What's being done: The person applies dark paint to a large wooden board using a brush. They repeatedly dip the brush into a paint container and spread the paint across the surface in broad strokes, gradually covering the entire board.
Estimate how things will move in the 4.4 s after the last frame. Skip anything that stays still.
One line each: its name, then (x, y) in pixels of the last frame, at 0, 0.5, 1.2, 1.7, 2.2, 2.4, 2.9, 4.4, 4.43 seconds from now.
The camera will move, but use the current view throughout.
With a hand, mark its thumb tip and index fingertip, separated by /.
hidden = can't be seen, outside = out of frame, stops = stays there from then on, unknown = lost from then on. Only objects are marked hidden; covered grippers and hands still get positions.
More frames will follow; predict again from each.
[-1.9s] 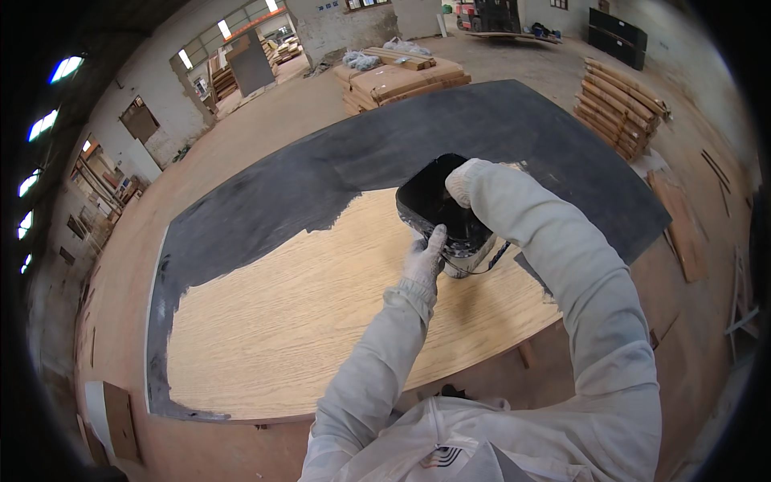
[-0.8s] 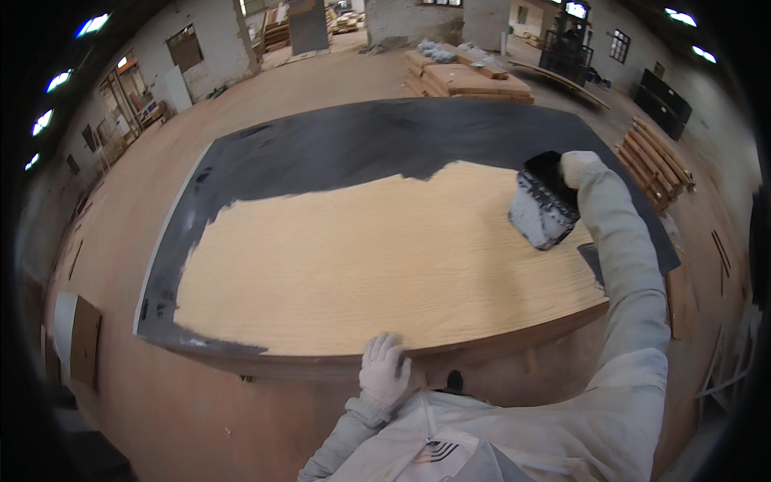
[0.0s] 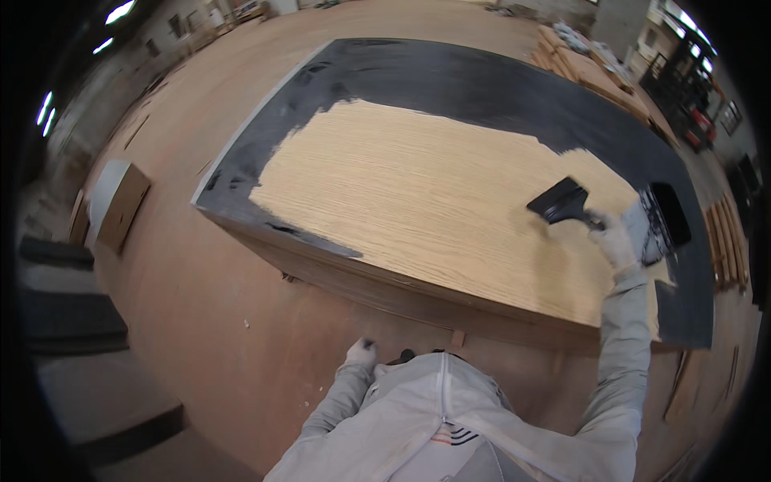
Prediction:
wide black paint brush: (563, 202) (450, 184) (373, 120) (503, 157) (438, 130) (527, 149) (473, 179) (371, 150) (386, 146)
left hand: (373, 346)/(369, 343) (340, 391)/(338, 394) (279, 343)/(282, 347) (295, 328)/(297, 334) (325, 330)/(326, 328) (323, 337)/(323, 335) (322, 336)/(321, 335) (292, 336)/(294, 338) (292, 338)/(294, 340)
right hand: (595, 231)/(591, 208) (479, 193)/(473, 176) (388, 129)/(395, 124) (518, 168)/(523, 169) (446, 143)/(447, 147) (526, 161)/(528, 163) (498, 192)/(501, 194) (395, 156)/(399, 151) (407, 153)/(412, 148)

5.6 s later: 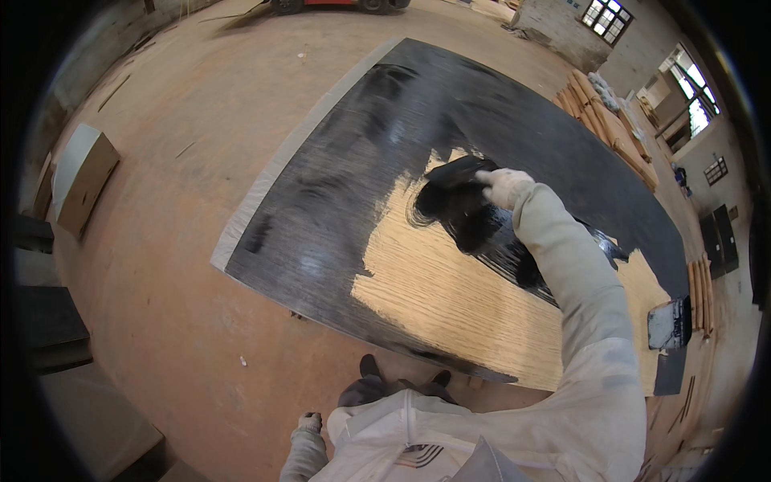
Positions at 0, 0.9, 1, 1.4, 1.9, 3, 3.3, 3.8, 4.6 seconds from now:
wide black paint brush: (459, 175) (412, 239) (428, 216) (421, 195) (384, 239) (424, 249) (468, 264) (408, 278) (416, 278)
left hand: (318, 409)/(319, 411) (321, 415)/(323, 416) (324, 413)/(325, 414) (328, 414)/(328, 414) (331, 412)/(331, 413) (326, 396)/(325, 397) (328, 395)/(328, 397) (329, 396)/(328, 396) (361, 439)/(364, 440)
right hand: (490, 191)/(480, 175) (465, 245)/(441, 231) (477, 222)/(457, 205) (462, 203)/(445, 186) (432, 250)/(416, 231) (472, 269)/(461, 253) (509, 287)/(500, 271) (448, 297)/(442, 273) (451, 244)/(429, 252)

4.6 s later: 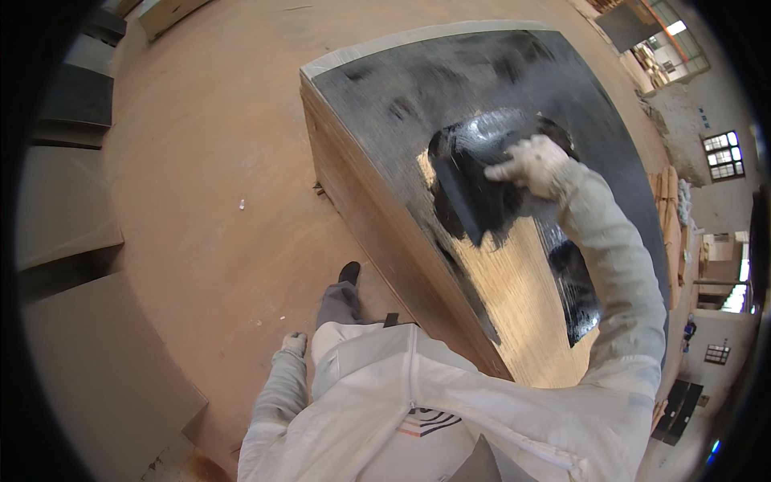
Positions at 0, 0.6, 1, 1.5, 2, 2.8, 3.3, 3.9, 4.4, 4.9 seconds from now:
wide black paint brush: (467, 190) (455, 199) (486, 236) (471, 249) (520, 264) (505, 240) (525, 228) (498, 300) (507, 243) (526, 290)
left hand: (305, 332)/(306, 335) (318, 357)/(318, 358) (324, 359)/(322, 360) (322, 363)/(321, 363) (322, 377)/(320, 376) (314, 367)/(314, 368) (313, 348)/(312, 345) (465, 338)/(483, 299) (483, 243)/(489, 230) (504, 292)/(505, 275)
right hand: (514, 181)/(492, 175) (483, 185)/(479, 175) (512, 221)/(516, 208) (499, 235)/(498, 218) (555, 256)/(543, 251) (523, 236)/(529, 218) (565, 240)/(547, 219) (468, 322)/(473, 293) (488, 380)/(491, 356) (458, 396)/(458, 386)

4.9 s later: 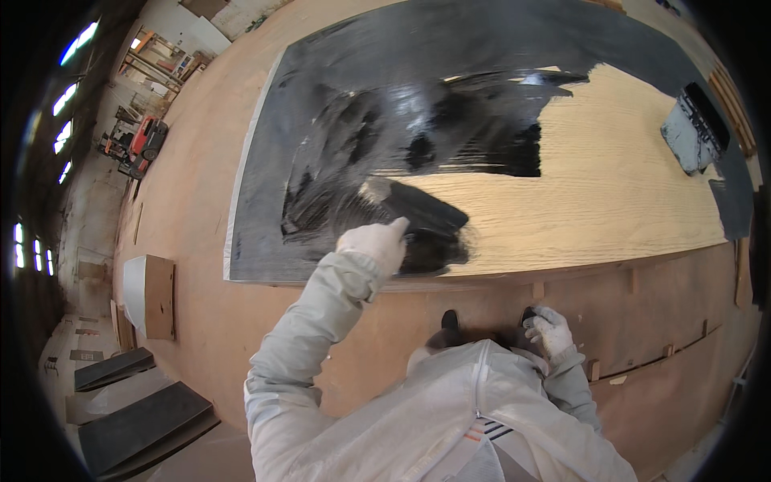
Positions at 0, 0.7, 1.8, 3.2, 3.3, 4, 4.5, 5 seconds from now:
wide black paint brush: (424, 212) (478, 201) (425, 178) (456, 218) (493, 232) (483, 242) (304, 238) (300, 202)
left hand: (402, 241)/(398, 227) (461, 230)/(451, 216) (418, 199)/(409, 190) (452, 246)/(441, 244) (486, 268)/(473, 261) (475, 278)/(463, 264) (290, 262)/(284, 252) (280, 221)/(283, 210)
right hand: (536, 318)/(532, 308) (571, 303)/(565, 296) (566, 295)/(562, 285) (566, 289)/(560, 279) (568, 292)/(563, 283) (572, 291)/(566, 282) (585, 294)/(581, 288) (557, 299)/(558, 291)

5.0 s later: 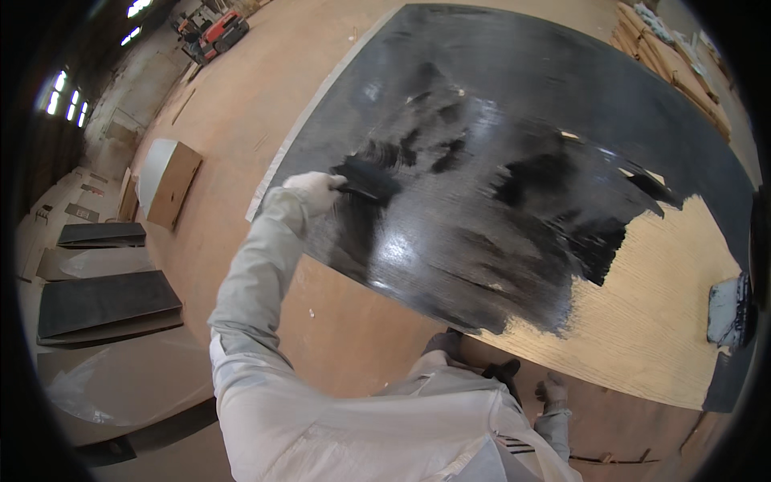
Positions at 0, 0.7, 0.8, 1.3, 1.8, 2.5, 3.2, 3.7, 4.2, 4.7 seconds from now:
wide black paint brush: (365, 182) (380, 144) (376, 142) (362, 154) (427, 118) (453, 101) (453, 103) (533, 141) (563, 144) (622, 185)
left hand: (335, 193)/(343, 181) (347, 149)/(357, 140) (344, 150)/(353, 140) (330, 160)/(339, 151) (394, 116)/(408, 110) (424, 95)/(436, 92) (425, 91)/(433, 89) (513, 127)/(511, 123) (537, 133)/(532, 133) (600, 179)/(591, 172)
right hand: (545, 379)/(549, 371) (542, 387)/(541, 382) (535, 393)/(535, 385) (546, 381)/(540, 382) (533, 398)/(537, 393) (534, 410)/(541, 403) (519, 423)/(524, 418) (532, 407)/(537, 401) (543, 417)/(547, 412) (622, 428)/(628, 420)

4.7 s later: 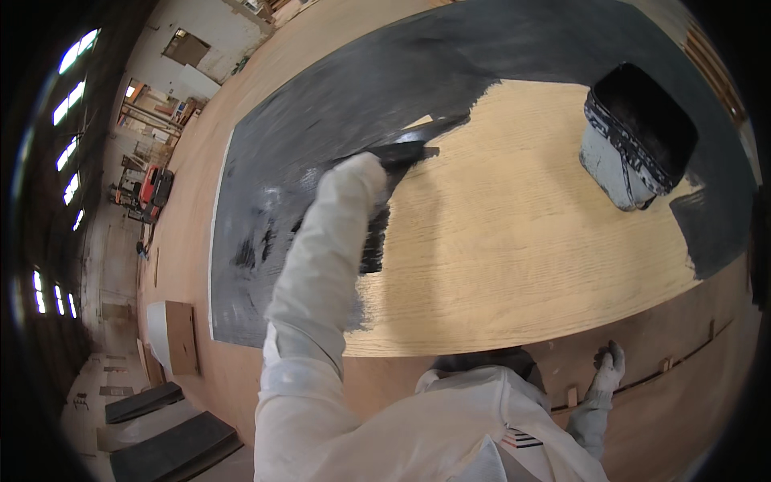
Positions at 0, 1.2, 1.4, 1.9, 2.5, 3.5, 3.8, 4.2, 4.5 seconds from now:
wide black paint brush: (399, 157) hidden hidden (433, 151) (456, 174) (289, 252) (311, 262) (330, 263) (273, 238)
right hand: (608, 354)/(613, 340) (628, 290)/(641, 265) (633, 286)/(644, 261) (632, 283)/(641, 260) (631, 274)/(643, 251) (648, 266)/(659, 245) (653, 267)/(665, 248) (658, 269)/(668, 246) (657, 260)/(666, 236)

